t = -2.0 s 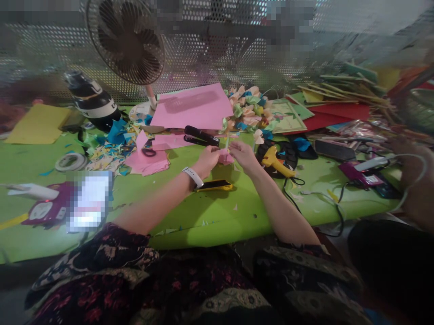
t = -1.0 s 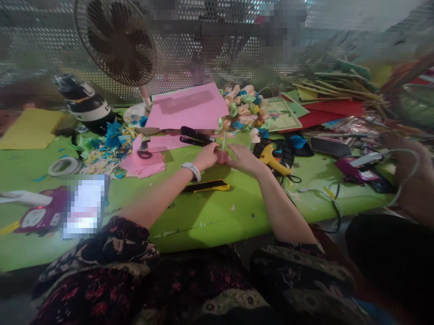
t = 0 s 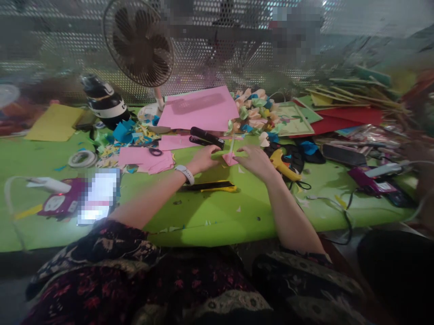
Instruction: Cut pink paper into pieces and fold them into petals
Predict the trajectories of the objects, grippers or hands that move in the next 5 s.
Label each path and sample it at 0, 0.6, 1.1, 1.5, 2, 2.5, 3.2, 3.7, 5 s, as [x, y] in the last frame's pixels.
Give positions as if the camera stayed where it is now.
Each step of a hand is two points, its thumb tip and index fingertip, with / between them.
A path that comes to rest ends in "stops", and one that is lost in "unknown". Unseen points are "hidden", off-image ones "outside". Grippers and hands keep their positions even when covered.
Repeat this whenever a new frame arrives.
pink paper piece: [174, 142] [174, 142] [175, 140] [185, 148] [202, 163] [190, 164] [188, 172] [191, 176] [189, 177]
left hand: [223, 162]/[222, 151] [176, 151]/[173, 142] [175, 143]/[166, 140] unknown
right hand: [234, 157]/[235, 153] [214, 171]/[211, 166] [214, 168]/[211, 164] [214, 170]/[211, 165] [210, 163]/[195, 156] [193, 172]/[193, 175] [197, 157]/[196, 155] [192, 162]/[190, 156] [192, 164]/[192, 166]

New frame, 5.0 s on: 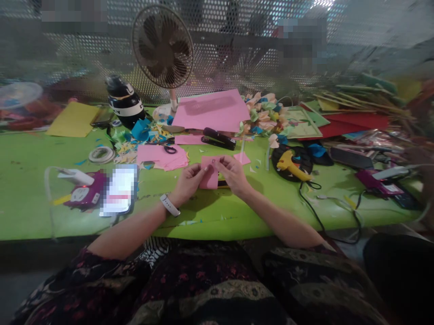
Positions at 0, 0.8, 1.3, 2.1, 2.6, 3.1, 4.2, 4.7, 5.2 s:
yellow and black utility knife: [222, 183] [222, 183] [222, 183] [222, 183] [213, 184] [222, 168] [224, 160] stops
pink paper piece: [210, 173] [212, 172] [216, 168] [211, 150] [193, 151] [188, 147] stops
left hand: [214, 167]/[211, 168] [220, 176]/[217, 176] [223, 183]/[218, 184] [210, 161]/[205, 163] [197, 148]/[188, 158] [187, 141]/[183, 148] [191, 145]/[185, 154] stops
right hand: [212, 161]/[210, 164] [214, 160]/[213, 164] [221, 153]/[221, 159] [216, 157]/[221, 169] [210, 183]/[218, 179] [230, 174]/[229, 168] [232, 166]/[228, 159] stops

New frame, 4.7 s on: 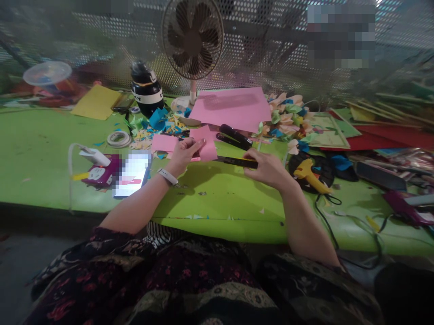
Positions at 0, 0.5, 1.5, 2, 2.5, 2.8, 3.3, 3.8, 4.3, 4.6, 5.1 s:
yellow and black utility knife: [237, 162] [238, 159] [231, 176] [228, 181] stops
pink paper piece: [205, 144] [204, 143] [204, 143] [215, 161] [220, 160] [227, 151] [246, 158] [246, 159] [227, 148] [221, 153] [227, 160]
left hand: [207, 139]/[198, 149] [207, 139]/[198, 149] [207, 139]/[199, 147] [221, 158]/[209, 162] [223, 157]/[215, 158] [231, 152]/[224, 150] [246, 160]/[240, 157] [250, 158]/[240, 156] [236, 145]/[230, 146] [226, 151]/[222, 150] [233, 165]/[231, 163]
right hand: [245, 169]/[241, 161] [244, 167]/[241, 158] [236, 180]/[231, 175] [222, 164]/[227, 169] [232, 152]/[237, 163] [258, 158]/[263, 165] [257, 162]/[260, 169] [256, 163]/[259, 169] [244, 156]/[240, 148] [224, 163]/[224, 165] [229, 157]/[231, 159]

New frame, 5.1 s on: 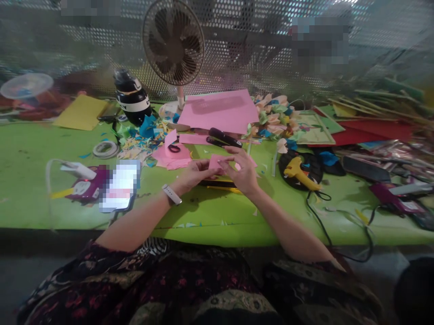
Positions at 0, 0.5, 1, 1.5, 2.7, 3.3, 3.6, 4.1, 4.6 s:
pink paper piece: [216, 164] [216, 168] [216, 168] [219, 165] [211, 158] [208, 156] [209, 155] [229, 154] [232, 161]
small pink paper strip: hidden hidden hidden [269, 166] [269, 166] [266, 165] [264, 156] [247, 165] [244, 168]
left hand: [222, 170]/[221, 166] [222, 169]/[222, 169] [223, 170]/[221, 171] [223, 170]/[218, 173] [217, 162]/[209, 164] [210, 159]/[205, 149] [210, 158]/[213, 157] [234, 156]/[232, 160] [233, 162]/[230, 164]
right hand: [218, 161]/[221, 163] [218, 162]/[219, 159] [219, 162]/[213, 160] [221, 158]/[226, 165] [228, 160]/[231, 169] [266, 165]/[268, 162] [266, 153]/[266, 155] [245, 157]/[243, 160] [246, 159]/[248, 162]

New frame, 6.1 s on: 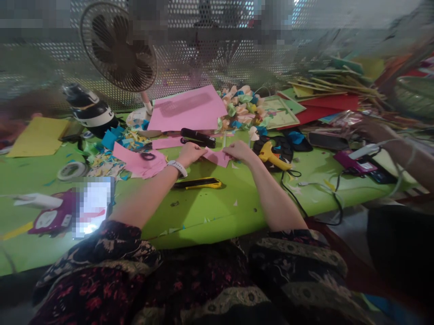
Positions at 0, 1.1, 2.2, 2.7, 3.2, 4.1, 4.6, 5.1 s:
yellow and black utility knife: [198, 184] [210, 153] [206, 153] [206, 155] [205, 157] [191, 183] [198, 179] [198, 179]
pink paper piece: [206, 153] [162, 149] [168, 152] [169, 153] [170, 153] [167, 153] [199, 151] [218, 150]
left hand: [207, 152]/[204, 157] [163, 150]/[161, 155] [167, 154]/[167, 156] [168, 153]/[167, 155] [170, 153]/[168, 155] [168, 152]/[166, 156] [204, 151]/[196, 154] [221, 152]/[215, 151]
right hand: [223, 151]/[226, 157] [214, 158]/[212, 151] [203, 155]/[210, 151] [203, 157]/[209, 151] [201, 159]/[207, 153] [194, 181]/[203, 178] [224, 155]/[229, 159] unknown

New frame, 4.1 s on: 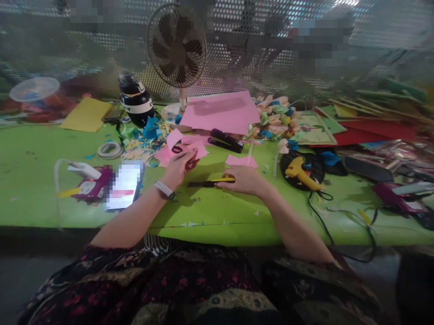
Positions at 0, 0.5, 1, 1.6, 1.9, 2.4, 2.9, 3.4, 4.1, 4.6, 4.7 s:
pink paper piece: [197, 149] [228, 153] [245, 155] [250, 158] [247, 159] [245, 160] stops
left hand: [199, 149]/[195, 152] [233, 154]/[224, 155] [248, 158]/[242, 156] [249, 159]/[247, 161] [246, 158]/[244, 161] [239, 163]/[236, 158] [239, 164]/[236, 158] [240, 161]/[238, 159] [233, 165]/[232, 161] [237, 166]/[235, 157] [238, 168]/[236, 157]
right hand: [217, 182]/[225, 181] [249, 161]/[254, 167] unknown

